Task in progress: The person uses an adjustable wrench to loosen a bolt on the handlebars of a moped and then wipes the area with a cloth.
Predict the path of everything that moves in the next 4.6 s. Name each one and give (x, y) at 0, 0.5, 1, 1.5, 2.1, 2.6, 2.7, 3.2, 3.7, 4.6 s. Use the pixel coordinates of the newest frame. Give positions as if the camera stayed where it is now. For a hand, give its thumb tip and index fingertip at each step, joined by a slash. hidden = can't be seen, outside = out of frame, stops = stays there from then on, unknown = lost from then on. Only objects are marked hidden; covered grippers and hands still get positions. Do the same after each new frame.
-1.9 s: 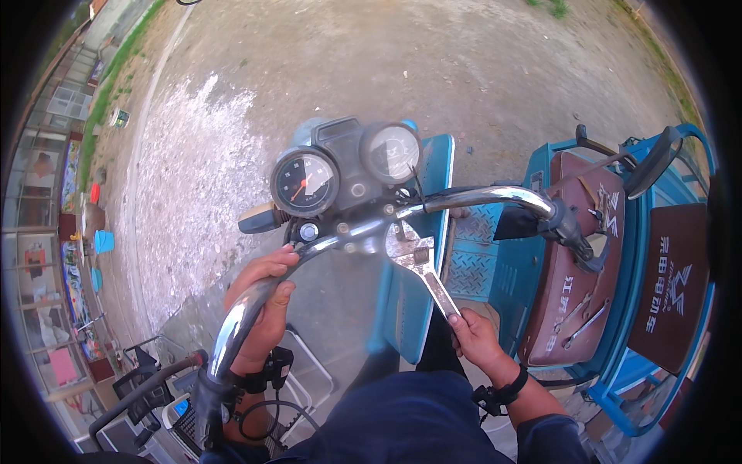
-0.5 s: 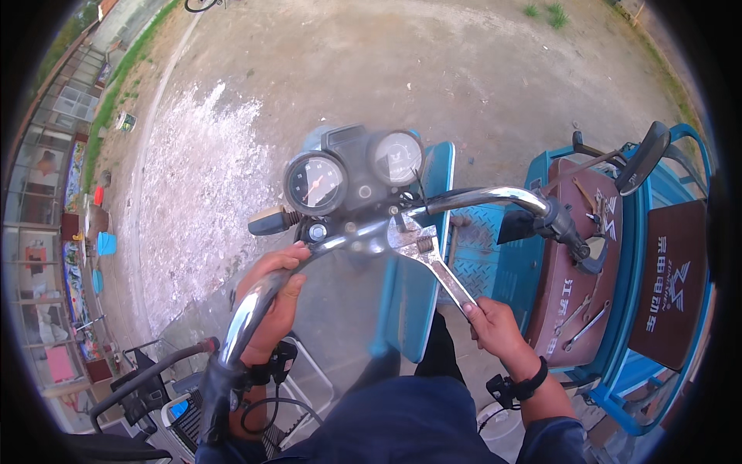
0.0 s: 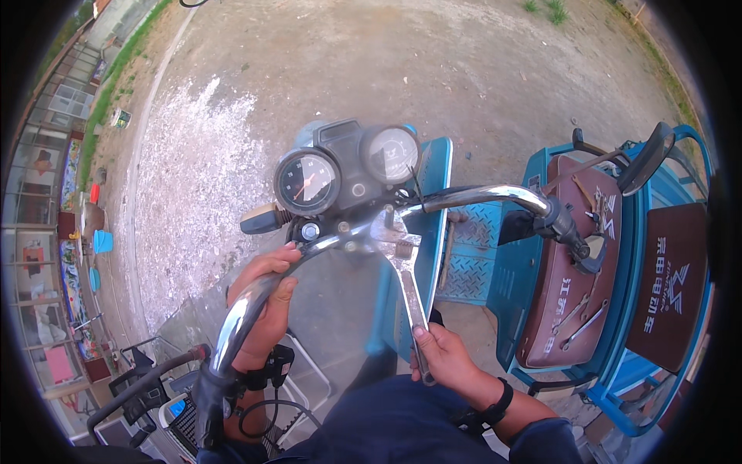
silver adjustable wrench: (408, 284) (413, 277) (410, 283) (405, 285) (432, 297) (449, 309) (451, 300) (432, 258) (433, 261) (358, 358)
left hand: (294, 280)/(288, 267) (298, 280)/(289, 267) (296, 280)/(290, 267) (294, 277)/(289, 264) (295, 274)/(294, 260) (298, 272)/(296, 258) (301, 272)/(297, 257) (305, 271)/(299, 256) (308, 271)/(302, 256) (304, 337)/(321, 322)
right hand: (419, 329)/(415, 348) (422, 319)/(419, 338) (418, 319)/(406, 338) (408, 318)/(394, 340) (442, 338)/(432, 354) (447, 317)/(456, 323) (447, 306)/(460, 310) (430, 265)/(448, 266) (426, 264)/(446, 278) (382, 316)/(385, 292)

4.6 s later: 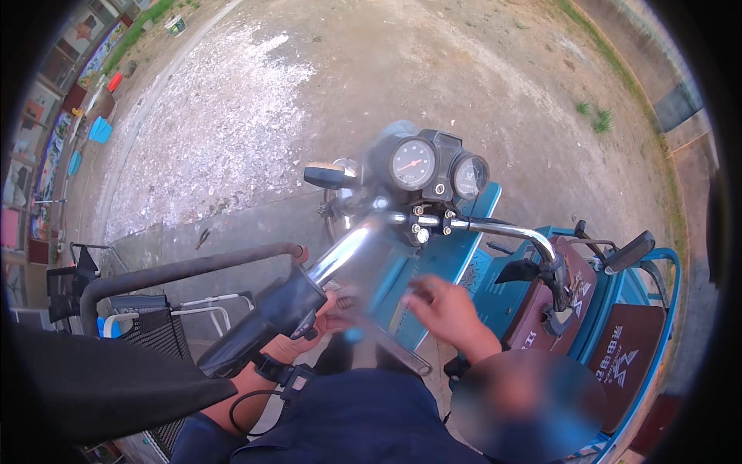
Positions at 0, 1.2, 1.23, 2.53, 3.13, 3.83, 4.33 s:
silver adjustable wrench: (373, 331) (442, 304) (447, 300) (459, 266) (457, 272) (438, 289) (376, 301)
left hand: (333, 293)/(348, 287) (423, 264)/(427, 260) (428, 262)/(432, 258) (437, 247)/(442, 240) (436, 254)/(440, 246) (425, 254)/(429, 247) (387, 293)/(399, 293)
right hand: (407, 300)/(415, 281) (469, 341)/(465, 343) (474, 337)/(470, 340) (495, 284)/(492, 289) (492, 292)/(488, 296) (459, 322)/(454, 328) (360, 364)/(350, 363)

